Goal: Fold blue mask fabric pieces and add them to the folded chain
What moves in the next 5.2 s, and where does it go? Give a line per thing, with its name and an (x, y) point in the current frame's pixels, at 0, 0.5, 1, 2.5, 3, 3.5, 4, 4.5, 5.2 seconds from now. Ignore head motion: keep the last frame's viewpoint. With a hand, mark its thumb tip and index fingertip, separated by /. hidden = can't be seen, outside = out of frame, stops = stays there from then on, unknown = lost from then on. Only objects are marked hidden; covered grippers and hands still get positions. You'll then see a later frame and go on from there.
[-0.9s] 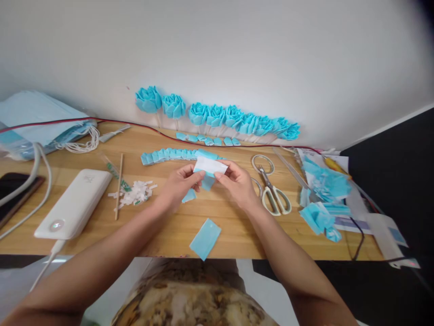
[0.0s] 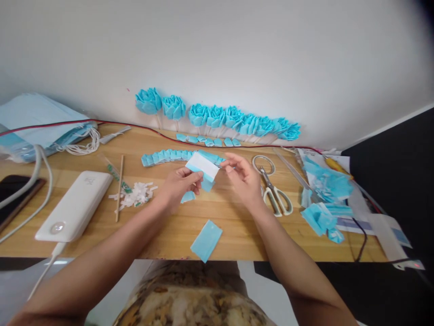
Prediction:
blue and white mask fabric piece: (202, 167) (203, 167) (205, 169) (212, 174) (212, 183) (211, 184) (211, 182) (212, 177) (209, 177)
left hand: (208, 174)/(201, 180) (210, 176)/(201, 183) (208, 177)/(202, 188) (209, 178)/(203, 184) (212, 182)/(206, 187) (214, 178)/(205, 188) (209, 176)/(202, 185) stops
right hand: (226, 168)/(223, 156) (214, 179)/(209, 181) (214, 176)/(215, 178) (221, 169)/(214, 164) (218, 178)/(216, 177) (220, 179)/(214, 181) (222, 176)/(215, 166) (211, 178)/(219, 183) (215, 177)/(216, 178)

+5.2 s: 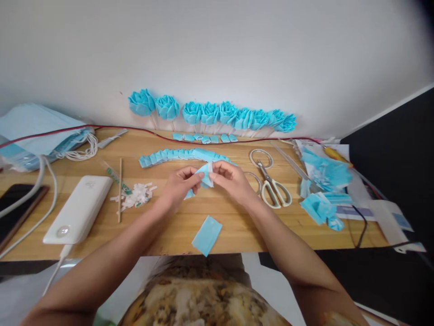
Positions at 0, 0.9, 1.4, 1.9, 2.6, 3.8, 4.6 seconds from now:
left hand: (206, 174)/(199, 181) (205, 173)/(198, 181) (208, 177)/(202, 179) (206, 175)/(201, 182) (205, 174)/(199, 182) (209, 183)/(202, 188) (209, 184)/(202, 188)
right hand: (211, 174)/(212, 175) (208, 177)/(210, 177) (208, 177)/(205, 162) (207, 177)/(203, 164) (205, 178)/(203, 175) (210, 175)/(208, 172) (216, 167)/(211, 162)

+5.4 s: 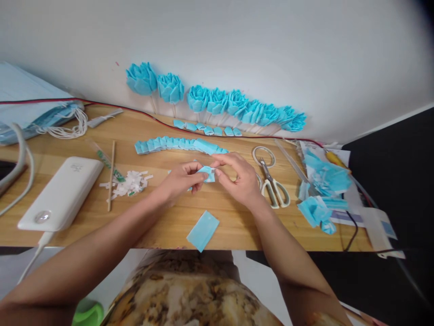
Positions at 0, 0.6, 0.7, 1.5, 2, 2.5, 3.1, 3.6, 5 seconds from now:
blue and white mask fabric piece: (207, 173) (205, 170) (205, 170) (206, 170) (206, 171) (211, 165) (210, 164) (204, 168) (211, 162)
left hand: (210, 175)/(203, 180) (210, 172)/(202, 176) (211, 171)/(203, 175) (209, 171)/(202, 175) (210, 174)/(203, 178) (209, 164)/(203, 169) (206, 160)/(203, 164) (210, 170)/(204, 171) (207, 165)/(203, 168)
right hand: (218, 169)/(209, 158) (218, 171)/(206, 158) (218, 171)/(205, 157) (217, 164)/(211, 160) (213, 170)/(211, 174) (216, 168)/(222, 173) (216, 167)/(221, 171) (208, 172)/(214, 176) (220, 162)/(220, 164)

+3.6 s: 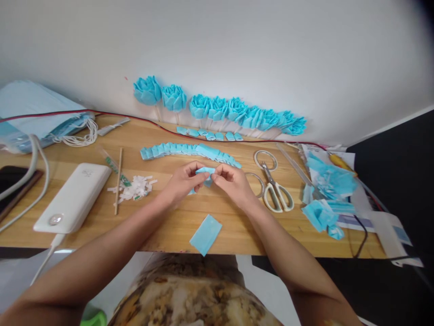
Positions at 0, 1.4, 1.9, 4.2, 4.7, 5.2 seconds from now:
blue and white mask fabric piece: (206, 172) (213, 166) (203, 191) stops
small white tape piece: hidden hidden hidden hidden (279, 161) (212, 178)
left hand: (212, 174)/(206, 175) (208, 169)/(205, 172) (197, 163)/(198, 160) unknown
right hand: (210, 176)/(216, 180) (221, 166)/(221, 168) (215, 176)/(217, 186) (268, 167)/(264, 168) (282, 162)/(276, 162) (208, 181)/(210, 187)

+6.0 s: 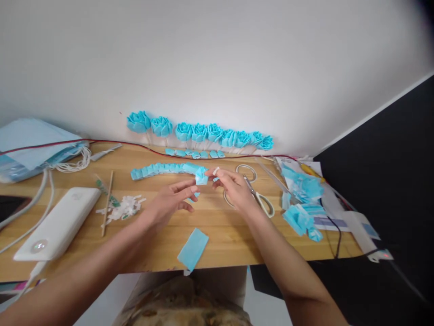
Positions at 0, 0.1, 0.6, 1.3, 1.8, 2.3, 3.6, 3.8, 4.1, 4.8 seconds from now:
blue and white mask fabric piece: (201, 177) (202, 174) (200, 178) (199, 182) (199, 185) (199, 182) (197, 188) (198, 188) (198, 187) (198, 182)
small white tape piece: (216, 170) (217, 172) (212, 178) (198, 188) hidden hidden hidden hidden hidden hidden
left hand: (202, 187)/(202, 184) (204, 186)/(204, 186) (204, 184)/(202, 188) (198, 189)/(196, 195) (198, 192)/(193, 200) (199, 189)/(198, 196) (197, 193)/(193, 201) (198, 193)/(195, 201) (200, 192)/(194, 199) (199, 189)/(193, 197)
right hand: (217, 170)/(206, 173) (217, 173)/(206, 174) (212, 178)/(202, 178) (206, 188)/(203, 195) (203, 189)/(202, 197) (210, 188)/(202, 176) (202, 190)/(197, 192) (203, 189)/(199, 192) (204, 187)/(202, 192) (205, 185)/(204, 189)

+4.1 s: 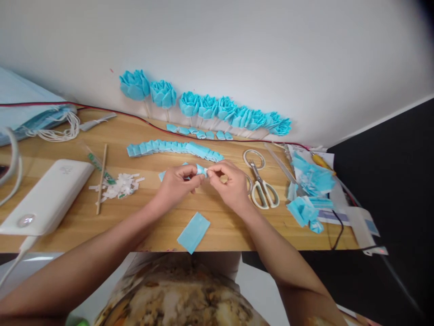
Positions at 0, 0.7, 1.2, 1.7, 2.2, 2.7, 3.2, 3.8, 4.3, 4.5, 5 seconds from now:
left hand: (205, 177)/(198, 184) (205, 174)/(197, 181) (202, 173)/(196, 182) (208, 176)/(201, 185) (205, 173)/(198, 178) (203, 175)/(199, 179) (207, 175)/(201, 176) (204, 170)/(199, 174) (202, 169)/(197, 174) (201, 168)/(196, 173) (205, 171)/(201, 175)
right hand: (210, 171)/(208, 177) (212, 169)/(210, 175) (207, 175)/(200, 173) (208, 172)/(206, 156) stops

